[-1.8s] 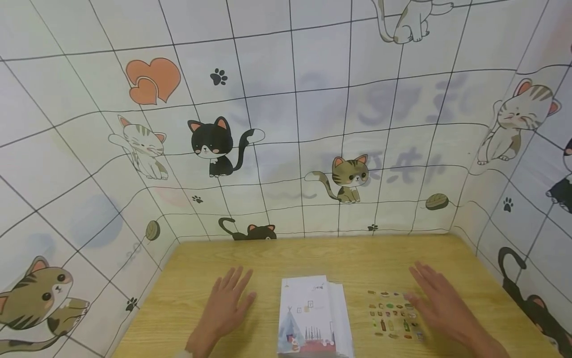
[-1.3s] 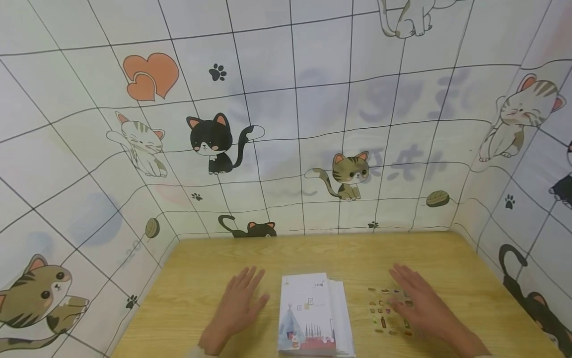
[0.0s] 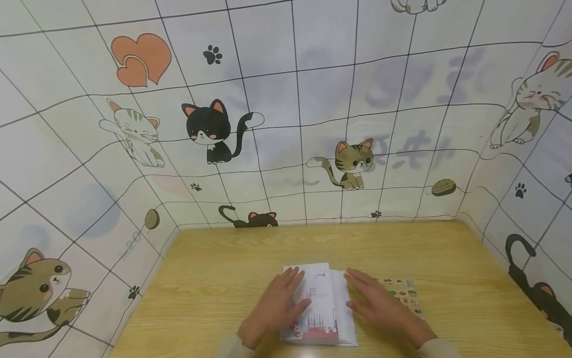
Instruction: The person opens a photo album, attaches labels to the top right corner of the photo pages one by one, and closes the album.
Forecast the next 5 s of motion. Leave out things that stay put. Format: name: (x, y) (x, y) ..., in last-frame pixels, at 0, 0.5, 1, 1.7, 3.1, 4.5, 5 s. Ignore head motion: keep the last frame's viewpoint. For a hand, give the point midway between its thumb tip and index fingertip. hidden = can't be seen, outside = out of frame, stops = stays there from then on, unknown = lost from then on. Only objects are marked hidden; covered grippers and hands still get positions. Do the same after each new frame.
white photo album: (317, 304) (317, 304) (317, 304) (318, 304) (318, 304) (310, 303) (302, 302)
left hand: (310, 286) (320, 289) (328, 292) (337, 294) (325, 282) (274, 271) (252, 276)

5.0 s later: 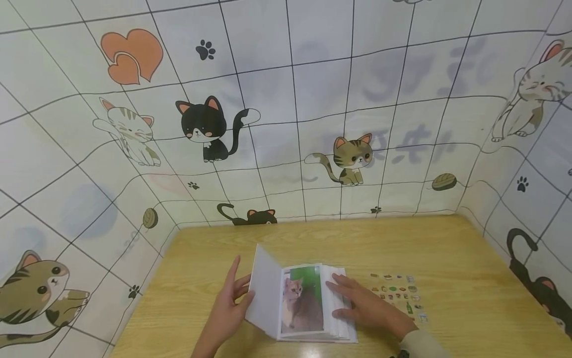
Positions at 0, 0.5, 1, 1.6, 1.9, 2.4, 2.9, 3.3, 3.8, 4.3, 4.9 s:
left hand: (251, 274) (237, 278) (232, 284) (231, 294) (232, 297) (237, 299) (237, 300) (240, 299) (248, 298) (270, 297) (322, 309)

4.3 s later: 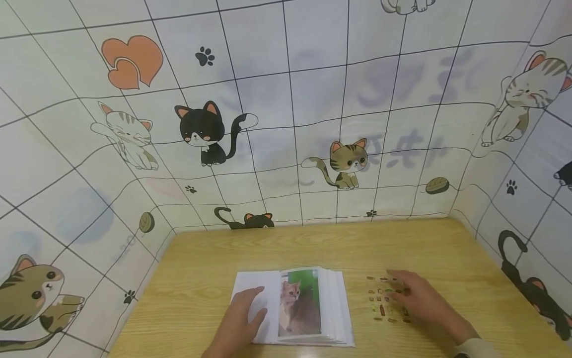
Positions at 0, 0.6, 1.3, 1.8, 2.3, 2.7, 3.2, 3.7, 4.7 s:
left hand: (268, 300) (320, 311) (369, 330) (386, 337) (393, 345) (392, 347) (391, 346) (390, 337) (358, 294)
right hand: (390, 283) (401, 283) (403, 284) (403, 285) (404, 286) (405, 283) (412, 276) (411, 274) (401, 265)

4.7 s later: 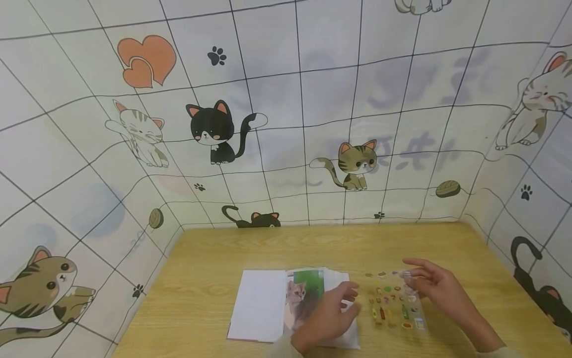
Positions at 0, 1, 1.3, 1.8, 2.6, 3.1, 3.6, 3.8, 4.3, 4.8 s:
clear sticker sheet: (393, 301) (379, 305) (373, 310) (353, 320) (348, 344) (348, 345) (350, 345) stops
left hand: (364, 296) (346, 279) (343, 279) (336, 287) (348, 303) (352, 304) stops
right hand: (409, 268) (395, 273) (392, 278) (386, 295) (357, 310) stops

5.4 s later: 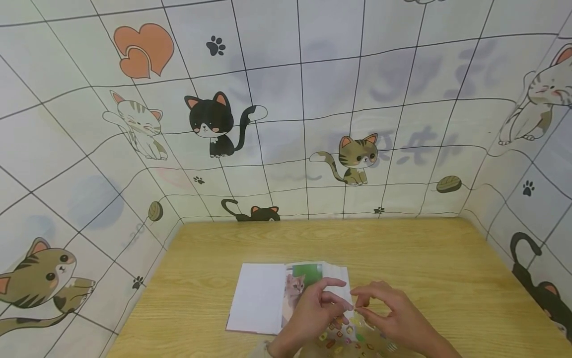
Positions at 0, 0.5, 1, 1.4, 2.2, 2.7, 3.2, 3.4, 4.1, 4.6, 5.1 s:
clear sticker sheet: (352, 335) (354, 333) (355, 331) (361, 327) (380, 326) (393, 333) (396, 332) (388, 325) stops
small yellowish sticker: (353, 306) (356, 307) (362, 303) (365, 299) (371, 295) (373, 295) (374, 294) (375, 292) (370, 282) (362, 276) (357, 271)
left hand: (350, 295) (351, 295) (347, 293) (348, 289) (357, 289) (370, 299) (374, 305) (373, 305) (351, 306) (334, 300) (328, 299)
right hand: (358, 303) (361, 303) (368, 297) (373, 294) (380, 291) (382, 293) (384, 292) (383, 289) (377, 277) (369, 271) (363, 267)

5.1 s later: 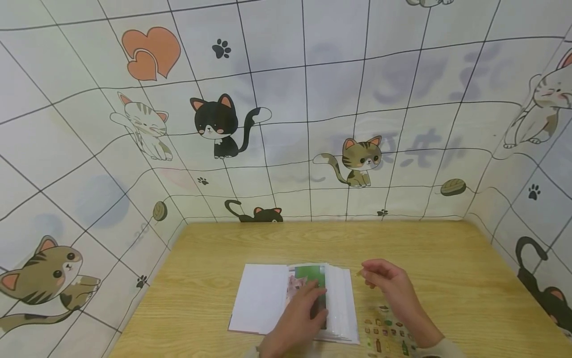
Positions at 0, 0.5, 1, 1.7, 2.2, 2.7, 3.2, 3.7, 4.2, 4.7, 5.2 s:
small yellowish sticker: (359, 273) (351, 270) (343, 271) (330, 272) (324, 269) stops
right hand: (366, 269) (358, 266) (350, 267) (339, 269) (333, 266) stops

